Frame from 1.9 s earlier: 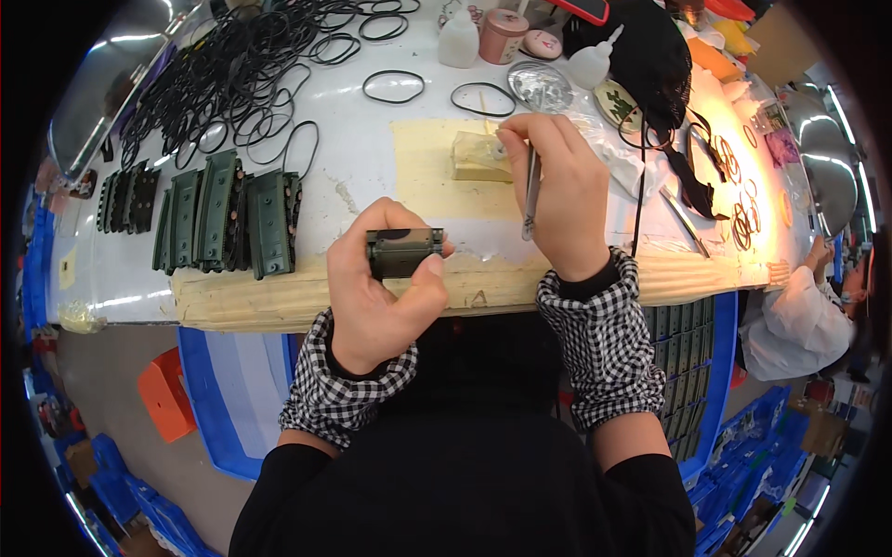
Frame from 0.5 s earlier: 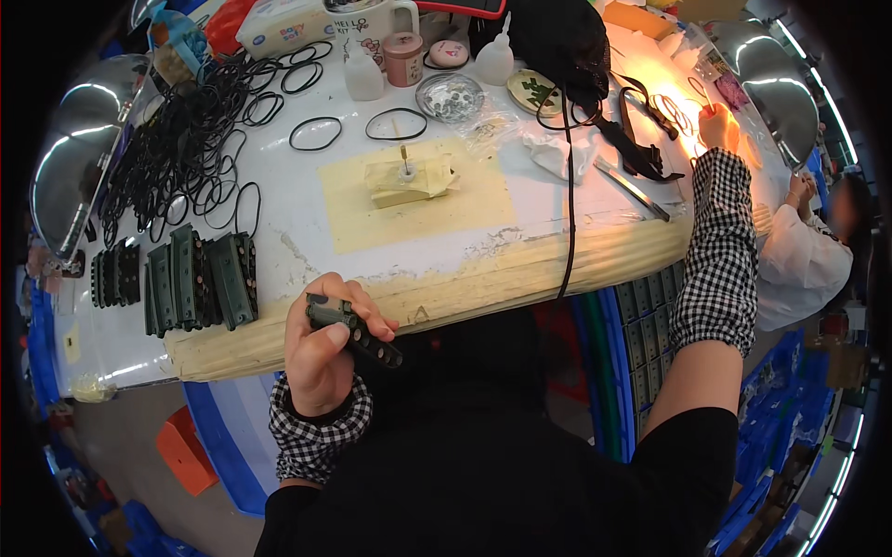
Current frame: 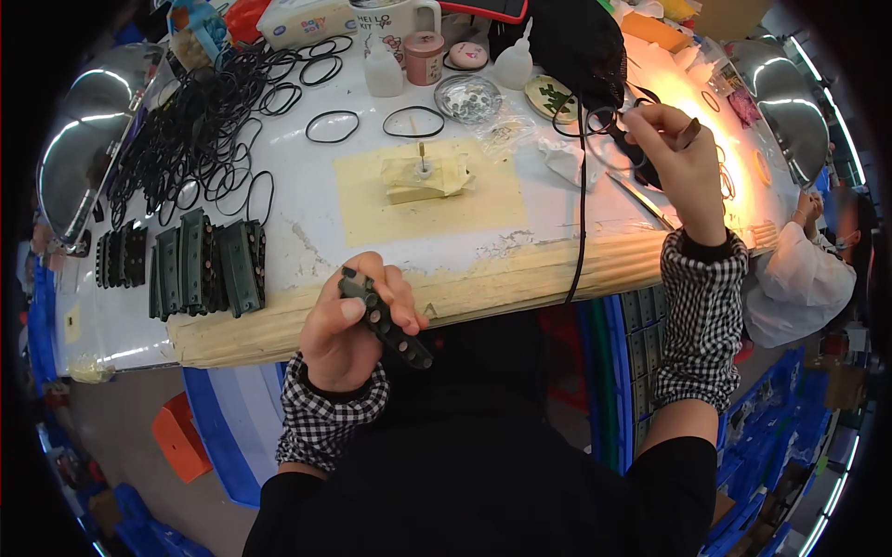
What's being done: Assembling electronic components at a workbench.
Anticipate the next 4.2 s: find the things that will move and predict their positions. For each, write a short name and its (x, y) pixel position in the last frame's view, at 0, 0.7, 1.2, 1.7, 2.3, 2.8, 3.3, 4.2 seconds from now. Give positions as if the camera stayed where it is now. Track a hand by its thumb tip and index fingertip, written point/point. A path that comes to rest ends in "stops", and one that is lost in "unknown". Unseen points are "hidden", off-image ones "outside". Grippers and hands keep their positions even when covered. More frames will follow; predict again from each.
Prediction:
green camouflage model tank chassis: (385, 320) (385, 335) (377, 346) (376, 349) (378, 342) (377, 322) (367, 294) (369, 279)
black rubber track loop: (626, 139) (469, 261) (464, 285) (458, 290) (449, 286) (434, 277) (494, 241) (369, 251)
metal tweezers: (686, 136) (566, 223) (585, 257) (566, 252) (553, 254) (529, 345) (581, 294) (458, 248)
left hand: (353, 305)/(380, 298) (340, 308)/(433, 251) (347, 360)/(430, 296) (344, 361)/(430, 294) (337, 339)/(431, 270) (318, 282)/(408, 231) (344, 260)/(367, 246) (405, 297)/(345, 231)
right hand: (633, 118)/(629, 118) (489, 227)/(479, 225) (496, 261)/(484, 237) (485, 255)/(485, 235) (476, 258)/(480, 249) (480, 311)/(461, 299) (500, 274)/(498, 264) (388, 259)/(389, 254)

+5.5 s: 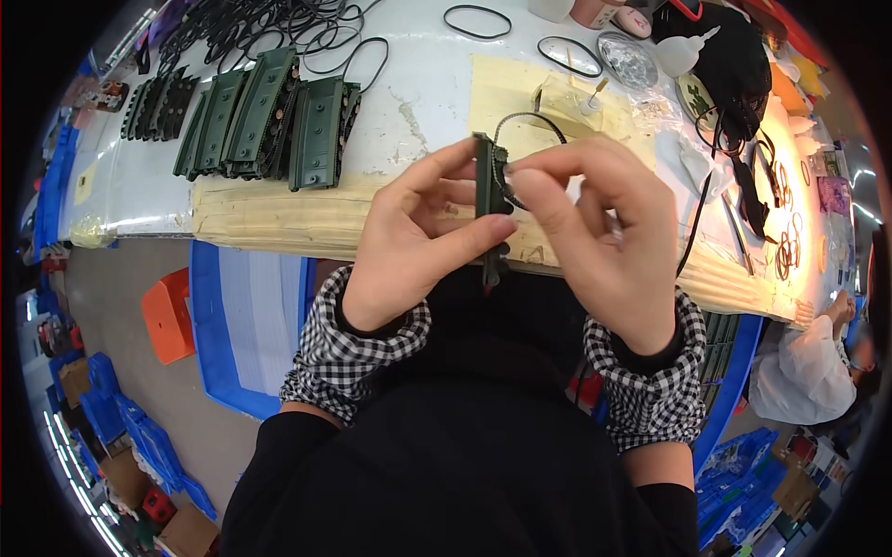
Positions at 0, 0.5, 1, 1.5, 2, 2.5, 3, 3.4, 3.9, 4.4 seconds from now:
green camouflage model tank chassis: (491, 209) (500, 244) (492, 216) (490, 221) (495, 237) (500, 248) (504, 240) (499, 259) (503, 246) (512, 234)
black rubber track loop: (530, 156) (550, 212) (535, 177) (525, 186) (530, 213) (527, 240) (532, 239) (528, 251) (528, 245) (528, 228)
metal tweezers: (615, 226) (625, 215) (549, 311) (509, 338) (613, 289) (594, 276) (607, 263) (600, 276) (574, 305) (571, 299)
left hand: (505, 227)/(483, 147) (498, 205)/(523, 189) (485, 168)/(509, 155) (491, 175)/(511, 163) (513, 193)/(521, 174) (519, 206)/(531, 185) (525, 207)/(524, 176) (519, 229)/(527, 194) (519, 209)/(525, 181) (523, 189)/(525, 167)
right hand: (534, 178)/(538, 163) (539, 177)/(532, 162) (503, 240)/(525, 223) (504, 245)/(514, 248) (545, 207)/(550, 174) (543, 196)/(545, 184) (540, 198)/(543, 180) (547, 207)/(548, 192) (545, 215)/(543, 196) (540, 227)/(537, 208)

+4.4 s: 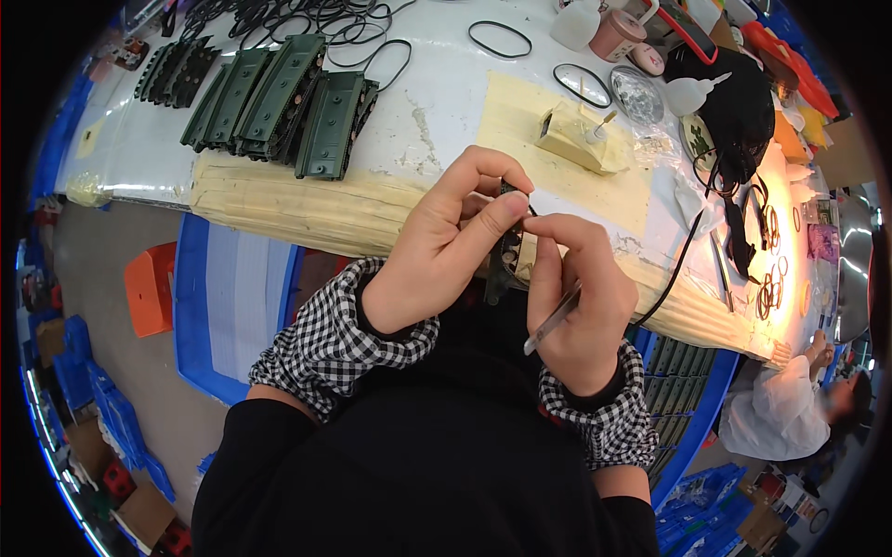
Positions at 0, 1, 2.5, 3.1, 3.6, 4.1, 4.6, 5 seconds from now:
green camouflage model tank chassis: (506, 248) (494, 214) (495, 209) (492, 197) (494, 217) (496, 219) (491, 206) (494, 188)
black rubber track loop: (521, 244) (493, 219) (497, 213) (495, 201) (494, 220) (498, 221) (493, 208) (498, 192)
metal tweezers: (556, 316) (535, 332) (568, 279) (572, 298) (584, 257) (582, 241) (569, 276) (534, 346)
left hand: (522, 207)/(526, 186) (499, 165)/(504, 151) (499, 160)/(502, 143) (490, 155)/(488, 117) (503, 210)/(496, 123) (503, 207)/(501, 125) (497, 196)/(485, 120) (505, 178)/(480, 122)
right hand: (533, 244)/(533, 226) (496, 281)/(500, 268) (508, 252)/(521, 255) (508, 262)/(521, 251) (511, 244)/(508, 246) (509, 242)/(506, 249) (499, 268)/(506, 272) (531, 277)/(522, 249)

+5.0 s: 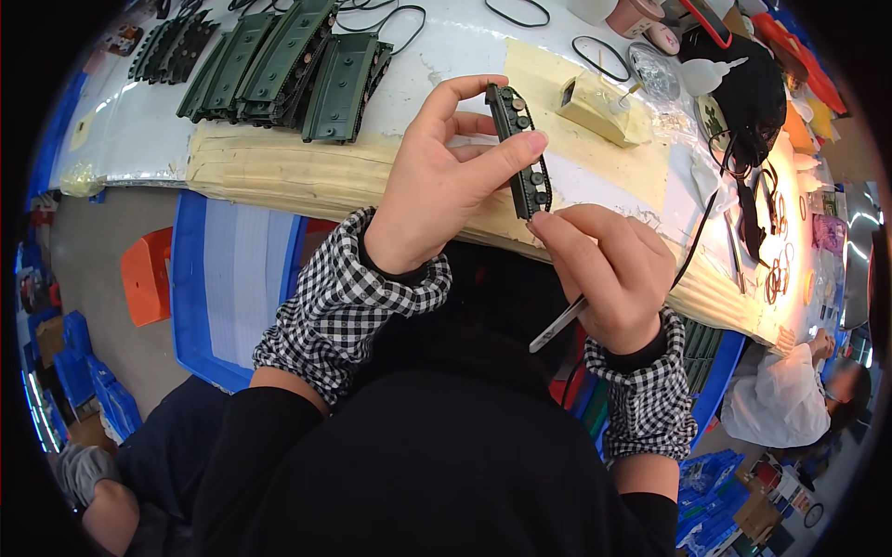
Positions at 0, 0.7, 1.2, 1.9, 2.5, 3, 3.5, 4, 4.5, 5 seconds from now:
green camouflage model tank chassis: (520, 153) (523, 158) (525, 162) (522, 164) (522, 172) (526, 179) (533, 190) (528, 179) (523, 177) (519, 172)
black rubber track loop: (525, 156) (531, 160) (530, 164) (523, 167) (522, 175) (527, 182) (534, 193) (529, 182) (524, 180) (520, 175)
metal tweezers: (563, 320) (532, 303) (599, 316) (623, 263) (609, 269) (627, 240) (624, 235) (604, 259) (599, 289) (607, 280)
left hand: (534, 142)/(504, 86) (549, 153)/(509, 91) (542, 157)/(513, 91) (537, 169)/(502, 74) (534, 175)/(483, 81) (537, 167)/(500, 83) (544, 183)/(521, 94) (541, 172)/(510, 95) (532, 161)/(506, 97) (527, 158)/(498, 91)
right hand: (559, 247)/(552, 216) (553, 243)/(547, 223) (570, 237)/(572, 224) (546, 237)/(548, 241) (548, 242)/(560, 240) (562, 230)/(543, 231) (552, 229)/(545, 240) (531, 253)/(541, 248) (525, 263)/(545, 236) (530, 260)/(540, 240)

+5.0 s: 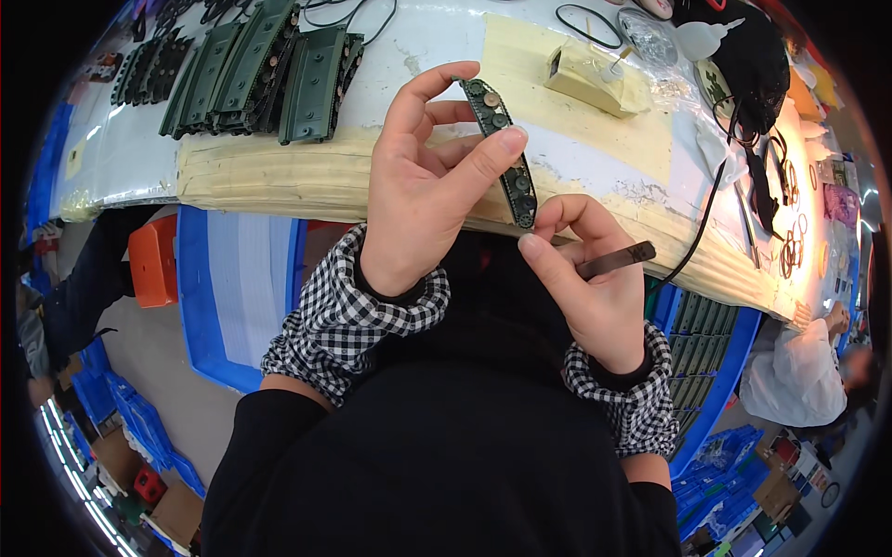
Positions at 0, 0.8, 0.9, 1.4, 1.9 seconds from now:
green camouflage model tank chassis: (505, 153) (506, 153) (506, 155) (510, 164) (525, 244)
black rubber track loop: (506, 156) (508, 156) (508, 158) (512, 167) (526, 249)
metal tweezers: (609, 262) (600, 280) (580, 302) (621, 271) (682, 231)
left hand: (510, 137)/(474, 69) (518, 139)/(476, 76) (513, 141)/(477, 75) (520, 154)/(494, 78) (541, 232)/(562, 204)
right hand: (524, 245)/(535, 223) (526, 235)/(550, 228) (525, 230)/(554, 225) (536, 239)/(541, 205) (596, 221)/(580, 178)

